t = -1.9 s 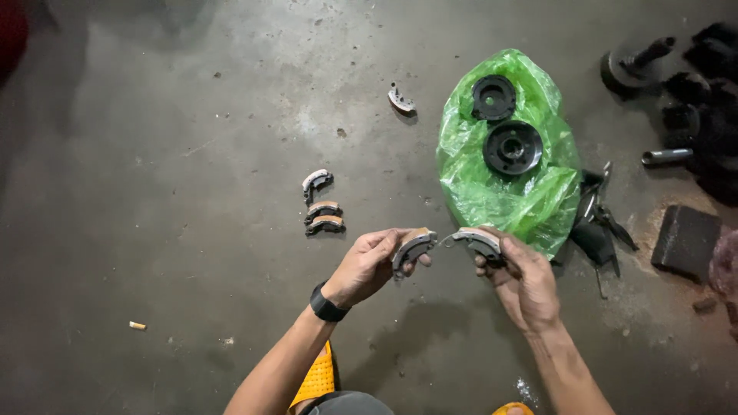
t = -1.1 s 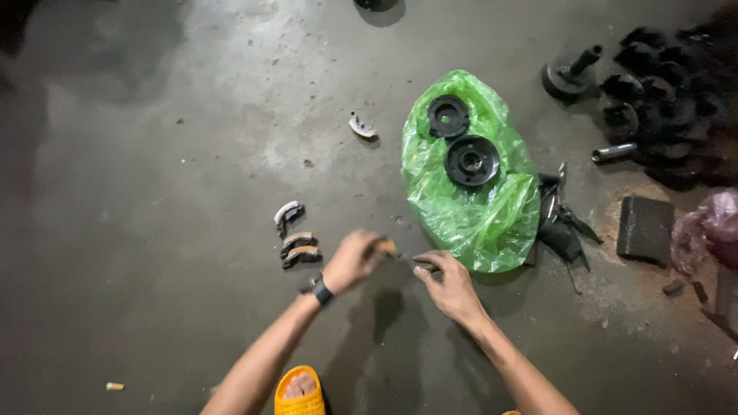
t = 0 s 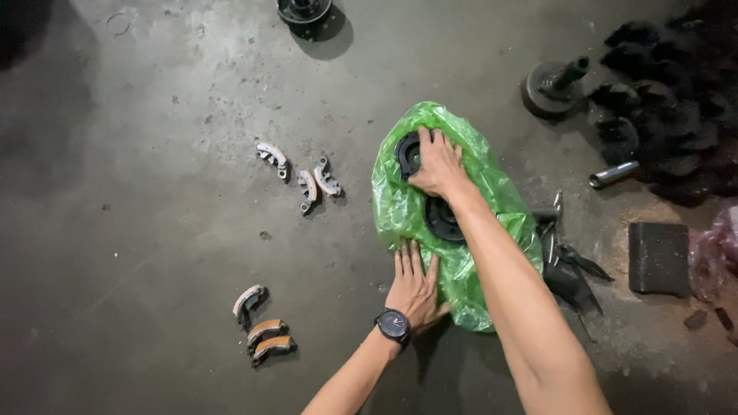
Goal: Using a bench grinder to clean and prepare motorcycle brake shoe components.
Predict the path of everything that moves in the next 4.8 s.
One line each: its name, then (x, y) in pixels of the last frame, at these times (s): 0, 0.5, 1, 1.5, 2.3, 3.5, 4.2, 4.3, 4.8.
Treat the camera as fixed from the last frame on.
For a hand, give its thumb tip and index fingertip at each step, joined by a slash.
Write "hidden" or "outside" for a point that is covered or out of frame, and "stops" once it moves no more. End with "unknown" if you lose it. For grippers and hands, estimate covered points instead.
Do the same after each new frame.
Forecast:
green plastic bag: (450, 217) (450, 159) (443, 187) stops
black metal clutch drum: (447, 216) (457, 170) (448, 162) stops
black round clutch plate assembly: (417, 156) (474, 267) (429, 347) (424, 354) (418, 359) (418, 350) (424, 350) (423, 351) (419, 349)
pry tool with thick black handle: (564, 284) (564, 284) (562, 290) (521, 333) (444, 354) (474, 335) (465, 330) (465, 310) (456, 311)
left hand: (451, 303)/(432, 251) (412, 206)/(402, 180) (351, 301)/(332, 269) (399, 366)/(399, 320) (430, 380)/(404, 323) (416, 328)/(414, 319) (413, 329)/(415, 316) (412, 334)/(417, 322) (400, 326)/(400, 315)
right hand: (414, 184)/(422, 128) (454, 297)/(490, 238) (503, 310)/(511, 283) (519, 348)/(520, 337) (441, 365)/(434, 344) (454, 353)/(433, 336) (446, 317)/(443, 313) (451, 313)/(454, 304) (452, 322)/(455, 311)

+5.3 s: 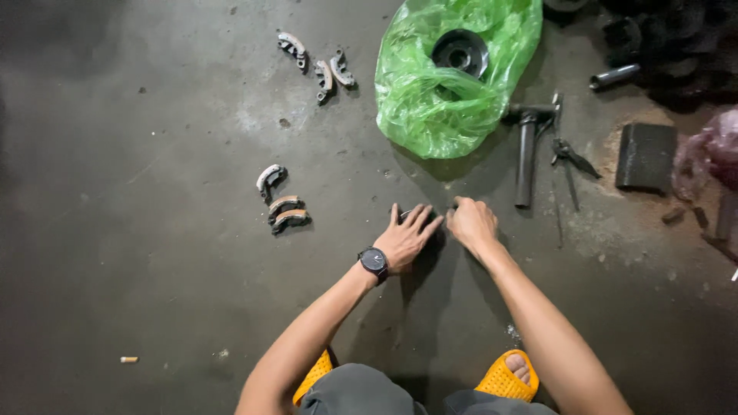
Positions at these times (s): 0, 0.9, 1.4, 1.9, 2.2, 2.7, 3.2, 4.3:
pry tool with thick black handle: (457, 210) (456, 236) (479, 233) (492, 220) (453, 244) (466, 222) (462, 221) (457, 228)
left hand: (415, 255)/(436, 212) (426, 255)/(412, 202) (425, 222)/(423, 207) (427, 224)/(424, 211) (428, 223)/(426, 210) (425, 227)/(432, 216) (371, 199)/(374, 191) (427, 245)/(408, 193)
right hand: (451, 212)/(457, 203) (447, 235)/(446, 225) (456, 241)/(444, 223) (460, 242)/(441, 228) (446, 231)/(445, 230) (458, 224)/(463, 217) (458, 225)/(463, 217) (449, 221)/(449, 211)

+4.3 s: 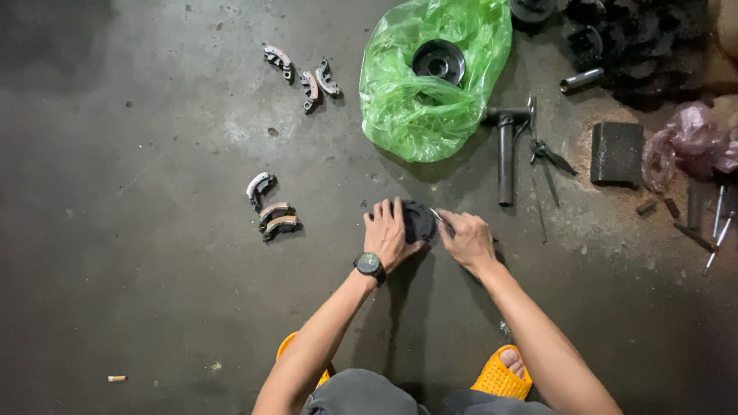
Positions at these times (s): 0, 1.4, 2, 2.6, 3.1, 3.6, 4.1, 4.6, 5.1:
pry tool with thick black handle: (447, 227) (465, 196) (430, 208) (492, 229) (504, 243) stops
metal hammer: (506, 151) (506, 151) (506, 151) (506, 151) (509, 147) (474, 233) (434, 239) (467, 226) (462, 230)
flat dark metal ring: hidden hidden hidden hidden hidden hidden hidden (416, 214) (361, 207)
left hand: (419, 247)/(399, 197) (411, 213)/(408, 204) (411, 213)/(411, 203) (409, 219)/(413, 210) (345, 203)/(346, 198) (410, 262)/(395, 204) (419, 251)/(399, 196) (421, 218)/(417, 199) (351, 197)/(350, 191)
right hand: (440, 222)/(439, 212) (442, 223)/(427, 213) (427, 216)/(426, 211) (472, 216)/(495, 205) (503, 175)/(517, 167) (467, 259)/(483, 234) (436, 262)/(443, 235) (460, 246)/(474, 221) (456, 247)/(471, 224)

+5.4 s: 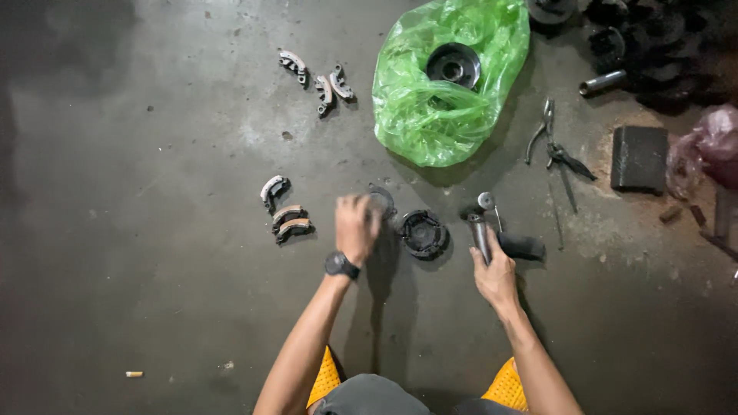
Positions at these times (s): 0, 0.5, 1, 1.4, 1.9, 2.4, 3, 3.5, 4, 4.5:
black round clutch plate assembly: (423, 234) (425, 230) (431, 234) (428, 234) (422, 240) (408, 235) (417, 242) stops
metal hammer: (481, 233) (454, 250) (502, 209) (547, 184) stops
black worn curved shoe: hidden hidden hidden hidden hidden hidden hidden (467, 228) (435, 227) (428, 227)
black worn curved shoe: hidden hidden hidden hidden hidden hidden (424, 227) (436, 211) (428, 205) (428, 205)
black worn curved shoe: hidden hidden hidden hidden (454, 242) (474, 222) (468, 214) stops
left hand: (381, 213)/(372, 195) (432, 258)/(414, 203) (437, 248)/(418, 202) (412, 236)/(409, 212) (409, 240)/(405, 225) (417, 243)/(405, 240) (426, 236)/(421, 224) (439, 223)/(436, 206) (434, 229)/(434, 214) (422, 231)/(423, 218)
right hand: (474, 250)/(488, 226) (453, 273)/(460, 242) (500, 236)/(513, 208) (468, 217)/(475, 203) (440, 250)/(449, 241) (467, 229)/(474, 214) (449, 240)/(444, 227) (466, 232)/(470, 223) (467, 227)/(462, 218) (444, 234)/(439, 229)

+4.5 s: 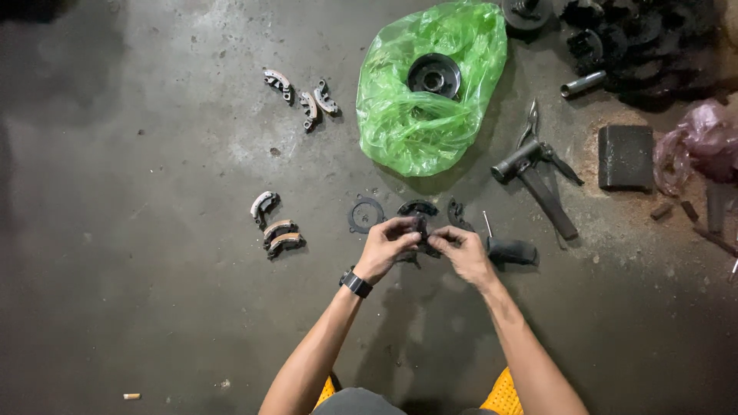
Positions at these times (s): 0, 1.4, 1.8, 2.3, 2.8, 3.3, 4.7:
metal hammer: (535, 184) (535, 184) (535, 184) (508, 167) stops
black worn curved shoe: (421, 232) (404, 228) (405, 228) (414, 234) (406, 236) (391, 223) (325, 190)
thin metal pick: hidden hidden hidden hidden (546, 202) (511, 185) (449, 236)
left hand: (415, 237)/(416, 223) (397, 233)/(402, 219) (394, 237)/(401, 221) (400, 243)/(406, 227) (392, 243)/(399, 228) (383, 230)/(391, 213) (330, 197)/(329, 188)
right hand: (438, 238)/(433, 233) (544, 186)/(547, 181) (557, 157)/(562, 152) (505, 174)/(516, 164) (556, 179)/(558, 179) (514, 195)/(513, 186) (453, 244)/(450, 236)

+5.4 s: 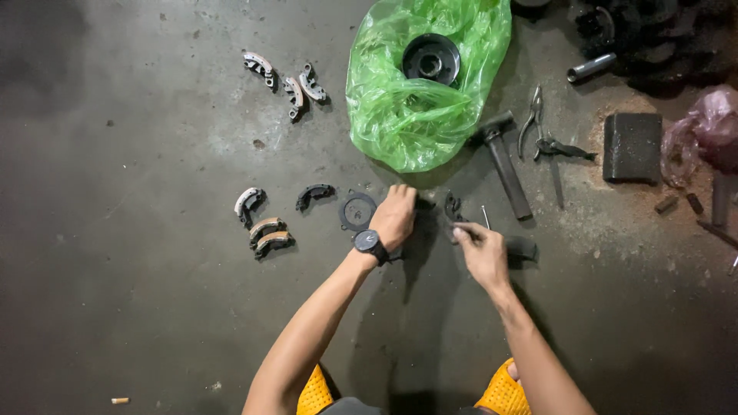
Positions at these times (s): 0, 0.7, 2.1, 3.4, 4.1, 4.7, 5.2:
black worn curved shoe: (420, 203) (398, 225) (313, 192) (301, 201) stops
black worn curved shoe: (452, 209) (452, 209) (452, 209) (422, 258) (422, 260) (417, 261) (407, 247)
thin metal pick: (454, 226) (440, 228) (471, 214) (455, 273) (453, 276) (450, 276) (454, 272)
left hand: (412, 209)/(413, 198) (392, 228)/(405, 210) (304, 178)/(305, 170) (413, 269)/(417, 253) (412, 274)/(416, 257) (408, 272)/(413, 255) (409, 271)/(407, 250)
right hand: (458, 231)/(455, 224) (445, 230)/(441, 220) (465, 221)/(468, 213) (430, 278)/(430, 263) (428, 286)/(429, 267) (423, 295)/(426, 268) (426, 282)/(425, 250)

